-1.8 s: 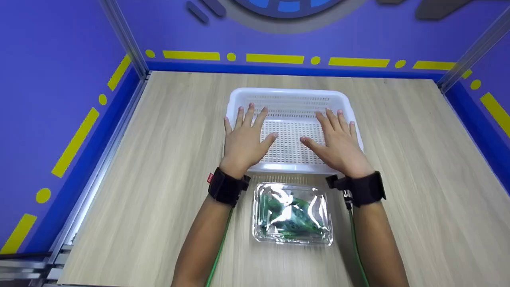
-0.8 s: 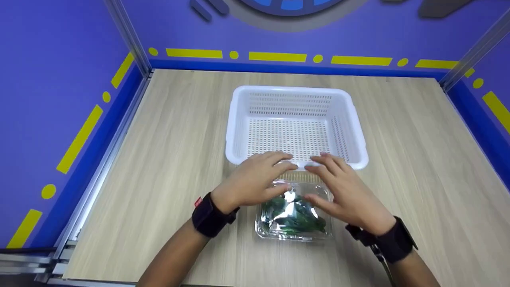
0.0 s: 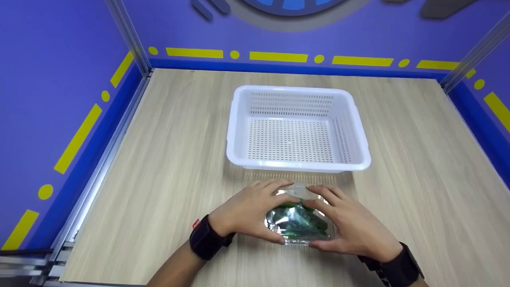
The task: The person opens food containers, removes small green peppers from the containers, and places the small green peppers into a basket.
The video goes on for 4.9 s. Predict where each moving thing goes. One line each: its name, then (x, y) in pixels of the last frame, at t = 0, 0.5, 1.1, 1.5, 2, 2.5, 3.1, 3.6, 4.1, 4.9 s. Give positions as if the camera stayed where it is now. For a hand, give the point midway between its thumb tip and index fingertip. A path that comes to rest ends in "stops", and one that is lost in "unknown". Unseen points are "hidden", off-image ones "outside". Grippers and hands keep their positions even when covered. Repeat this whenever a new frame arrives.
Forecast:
left hand: (295, 224) (294, 225) (294, 225) (296, 224) (296, 225) (292, 228) (292, 228) (291, 229) (290, 228) (283, 228)
right hand: (307, 227) (309, 230) (308, 231) (308, 231) (308, 229) (313, 236) (315, 233) (319, 233) (318, 230) (319, 229)

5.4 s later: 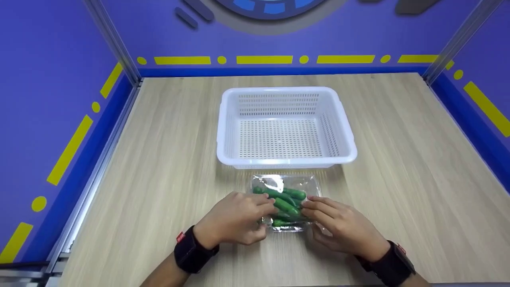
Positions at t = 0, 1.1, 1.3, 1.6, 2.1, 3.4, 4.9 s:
clear plastic clamshell container: (284, 203) (281, 208) (281, 209) (283, 213) (287, 222) (278, 212) (277, 209)
left hand: (271, 222) (283, 245) (284, 256) (279, 244) (258, 233) (234, 159) (226, 134)
right hand: (311, 221) (313, 194) (315, 193) (322, 191) (366, 204) (349, 231) (272, 211)

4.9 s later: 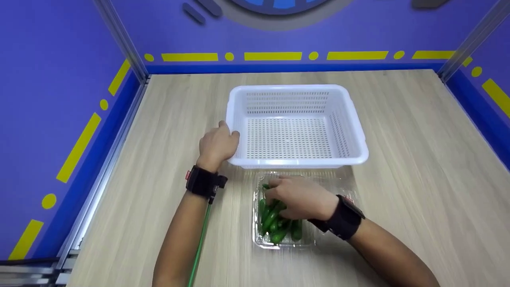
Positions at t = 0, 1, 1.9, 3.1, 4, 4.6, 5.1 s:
small green pepper: hidden hidden (271, 193) (280, 183) (289, 183) (289, 171) (291, 175)
right hand: (279, 212) (285, 212) (283, 195) (284, 191) (292, 186) (285, 184) (287, 187)

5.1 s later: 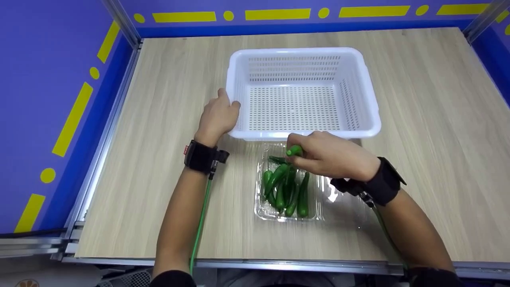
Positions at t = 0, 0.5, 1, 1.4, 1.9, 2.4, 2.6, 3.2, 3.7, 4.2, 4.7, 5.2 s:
small green pepper: (296, 151) (288, 146) (298, 144) (306, 166) (298, 166) (293, 147) (292, 144) (310, 120) (317, 98) (317, 89) (316, 86) (315, 80)
small green pepper: hidden (300, 184) (290, 189) (298, 183) (295, 178) stops
right hand: (292, 163) (292, 165) (295, 160) (307, 164) (303, 167) (293, 161) (294, 155) (322, 127) (324, 106) (325, 96) (324, 93) (324, 86)

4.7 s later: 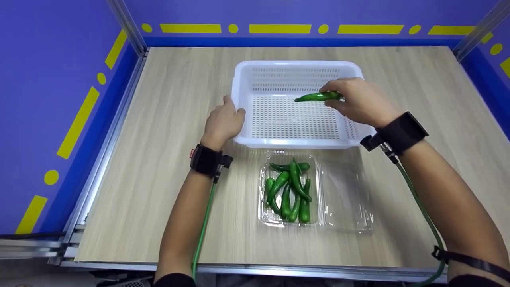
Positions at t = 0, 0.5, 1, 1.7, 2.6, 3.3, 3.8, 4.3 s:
small green pepper: (318, 96) (317, 90) (317, 83) (316, 86) (316, 91) (316, 95) stops
right hand: (326, 103) (325, 96) (325, 90) (324, 91) (325, 97) (327, 99) (326, 103) (326, 103)

